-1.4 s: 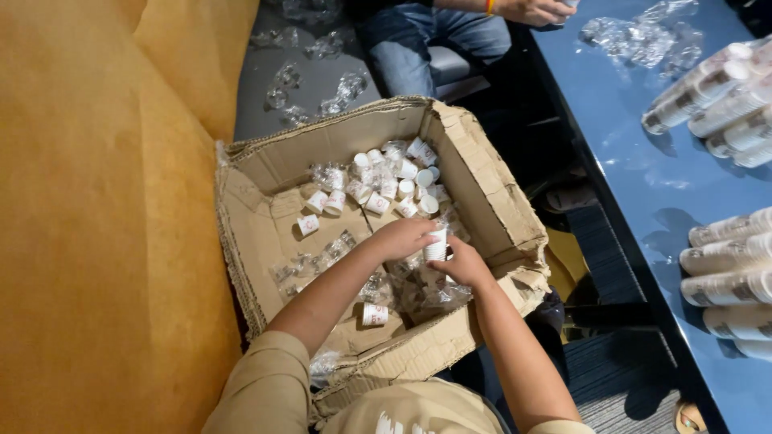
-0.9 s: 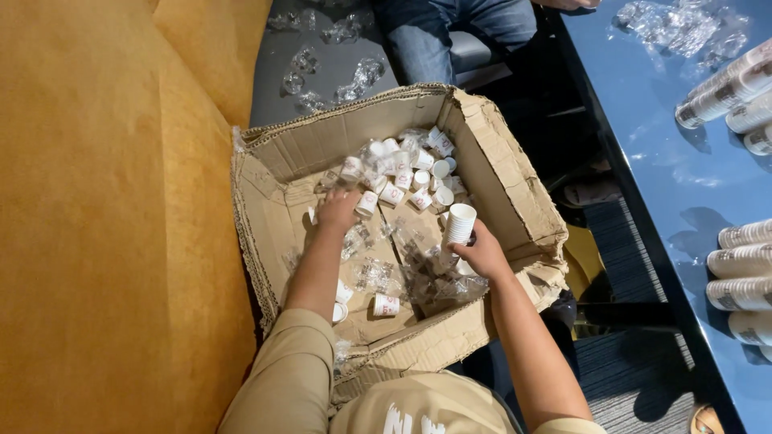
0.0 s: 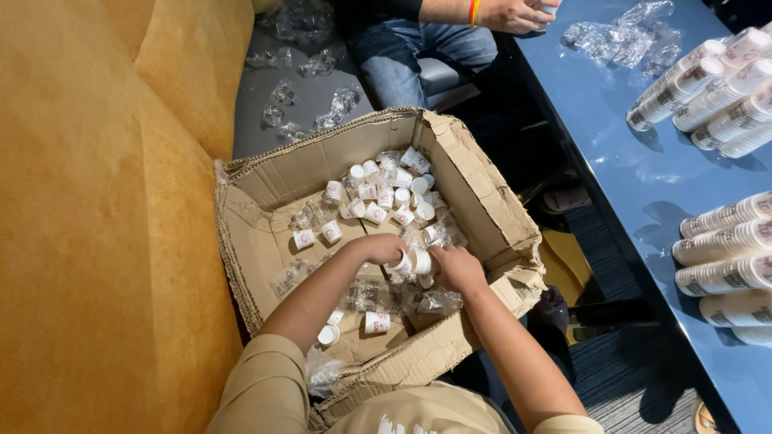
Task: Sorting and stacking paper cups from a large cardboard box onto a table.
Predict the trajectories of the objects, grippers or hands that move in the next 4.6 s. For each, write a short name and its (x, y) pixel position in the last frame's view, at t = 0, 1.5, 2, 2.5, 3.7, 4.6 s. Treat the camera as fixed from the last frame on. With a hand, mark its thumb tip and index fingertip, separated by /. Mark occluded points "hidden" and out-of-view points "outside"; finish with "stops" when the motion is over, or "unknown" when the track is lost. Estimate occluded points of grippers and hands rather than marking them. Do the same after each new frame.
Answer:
stack of white paper cups: (422, 262) (427, 245) (447, 221) (434, 226) (457, 223) (454, 221)
clear plastic sleeve: hidden hidden hidden hidden (395, 234) (412, 246)
left hand: (397, 257)/(405, 260) (418, 228)/(417, 228) (404, 168)/(400, 162) (403, 192)/(400, 179) (382, 230)/(367, 218) (406, 244)/(400, 225)
right hand: (438, 272)/(429, 250) (423, 266)/(433, 239) (432, 242)/(445, 226) (427, 247)/(439, 227) (453, 234)/(454, 223) (449, 228)/(452, 219)

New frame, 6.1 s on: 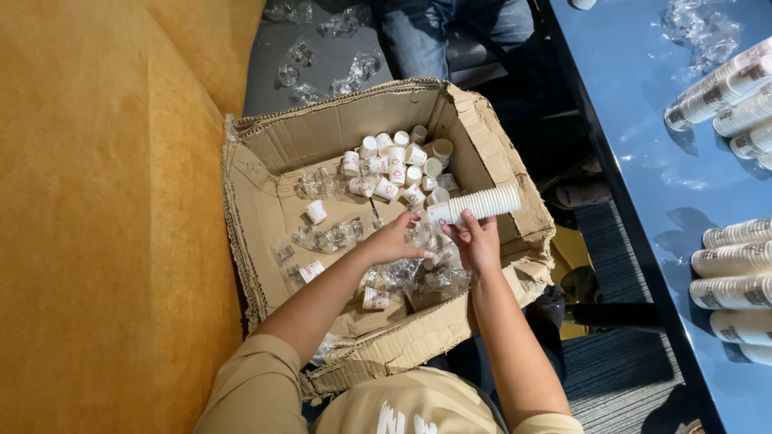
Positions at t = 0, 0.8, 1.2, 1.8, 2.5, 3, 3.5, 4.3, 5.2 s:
stack of white paper cups: (474, 206) (478, 205) (472, 205) (462, 205) (458, 206) (449, 207) (444, 209) (452, 213) (441, 220)
left hand: (428, 256)/(416, 216) (417, 253)/(420, 216) (423, 236)/(420, 216) (423, 231)/(416, 211) (420, 230)/(421, 222) (425, 233)/(425, 220) (428, 240)/(426, 215) (423, 241)/(422, 196) (421, 253)/(420, 207)
right hand: (467, 211)/(473, 206) (470, 211)/(476, 204) (464, 213)/(472, 202) (450, 218)/(458, 204) (446, 218)/(453, 204) (437, 225)/(444, 206) (432, 230)/(438, 208) (439, 227)/(447, 209) (424, 240)/(435, 213)

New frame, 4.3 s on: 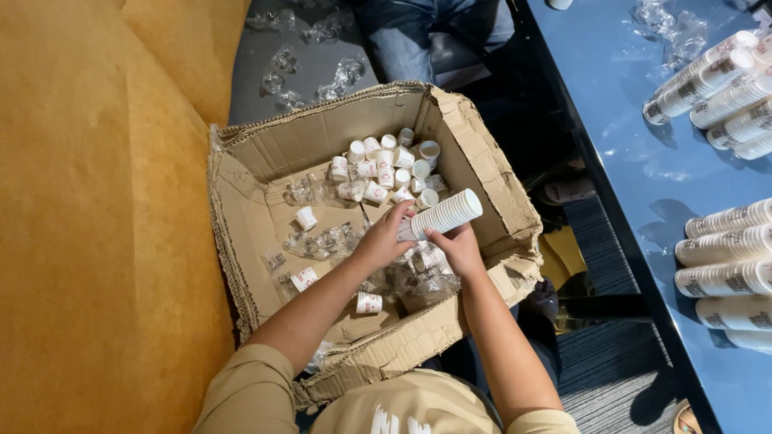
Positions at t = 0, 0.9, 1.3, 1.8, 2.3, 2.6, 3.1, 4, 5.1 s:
stack of white paper cups: (442, 216) (431, 224) (431, 223) (427, 223) (419, 224) (411, 231) (422, 227) (458, 214) (460, 213)
clear plastic sleeve: (409, 229) (409, 237) (406, 235) (408, 234) (404, 250) (401, 248) (397, 245) (421, 235) (415, 250)
left hand: (414, 246)/(410, 201) (413, 257)/(410, 212) (415, 257)/(399, 209) (398, 230)/(397, 230) (400, 230)/(405, 244) (392, 229)/(394, 238) (392, 223)/(394, 233) (431, 249)/(418, 213) (422, 241)/(420, 226)
right hand: (429, 231)/(437, 213) (414, 244)/(424, 217) (415, 242)/(428, 217) (413, 247)/(426, 216) (413, 249)/(421, 217) (413, 257)/(419, 218) (414, 250)/(419, 225) (454, 221)/(456, 215) (450, 223)/(454, 209)

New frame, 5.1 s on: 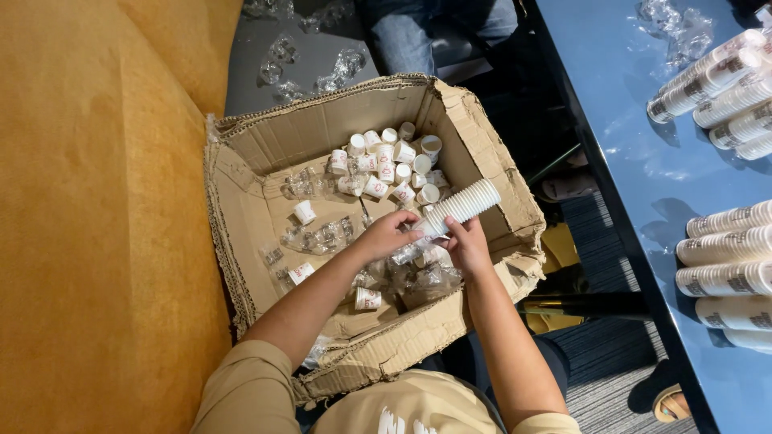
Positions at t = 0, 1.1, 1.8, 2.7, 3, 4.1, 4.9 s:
stack of white paper cups: (458, 209) (457, 217) (444, 221) (429, 198) (430, 201) (421, 218) (427, 220)
clear plastic sleeve: (413, 245) (412, 217) (418, 225) (414, 225) (413, 228) stops
left hand: (420, 236)/(418, 221) (406, 219)/(405, 229) (415, 223)/(413, 221) (419, 237)/(404, 200) (420, 239)/(407, 200) (424, 243)/(415, 194) (423, 246)/(409, 183)
right hand: (449, 219)/(452, 204) (437, 227)/(451, 208) (420, 236)/(435, 215) (437, 225)/(449, 199) (435, 225)/(447, 200) (435, 225)/(451, 200) (424, 231)/(440, 197)

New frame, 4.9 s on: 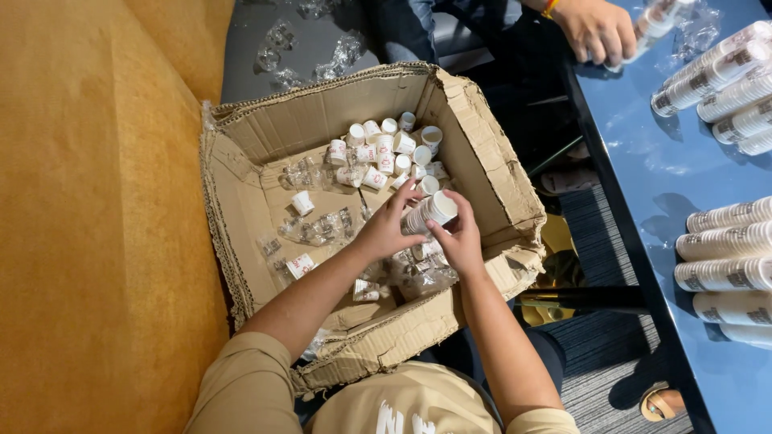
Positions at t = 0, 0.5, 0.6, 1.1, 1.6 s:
stack of white paper cups: (429, 213) (425, 218) (421, 221) (407, 235) (418, 226)
clear plastic sleeve: (413, 224) (412, 225) (409, 227) (383, 224) (435, 229)
left hand: (425, 240)/(412, 175) (419, 242)/(412, 206) (420, 244)/(415, 207) (423, 260)/(432, 231) (432, 238)/(424, 209)
right hand: (426, 225)/(443, 191) (444, 218)/(441, 195) (440, 219)/(433, 200) (414, 239)/(430, 193) (459, 206)/(464, 189)

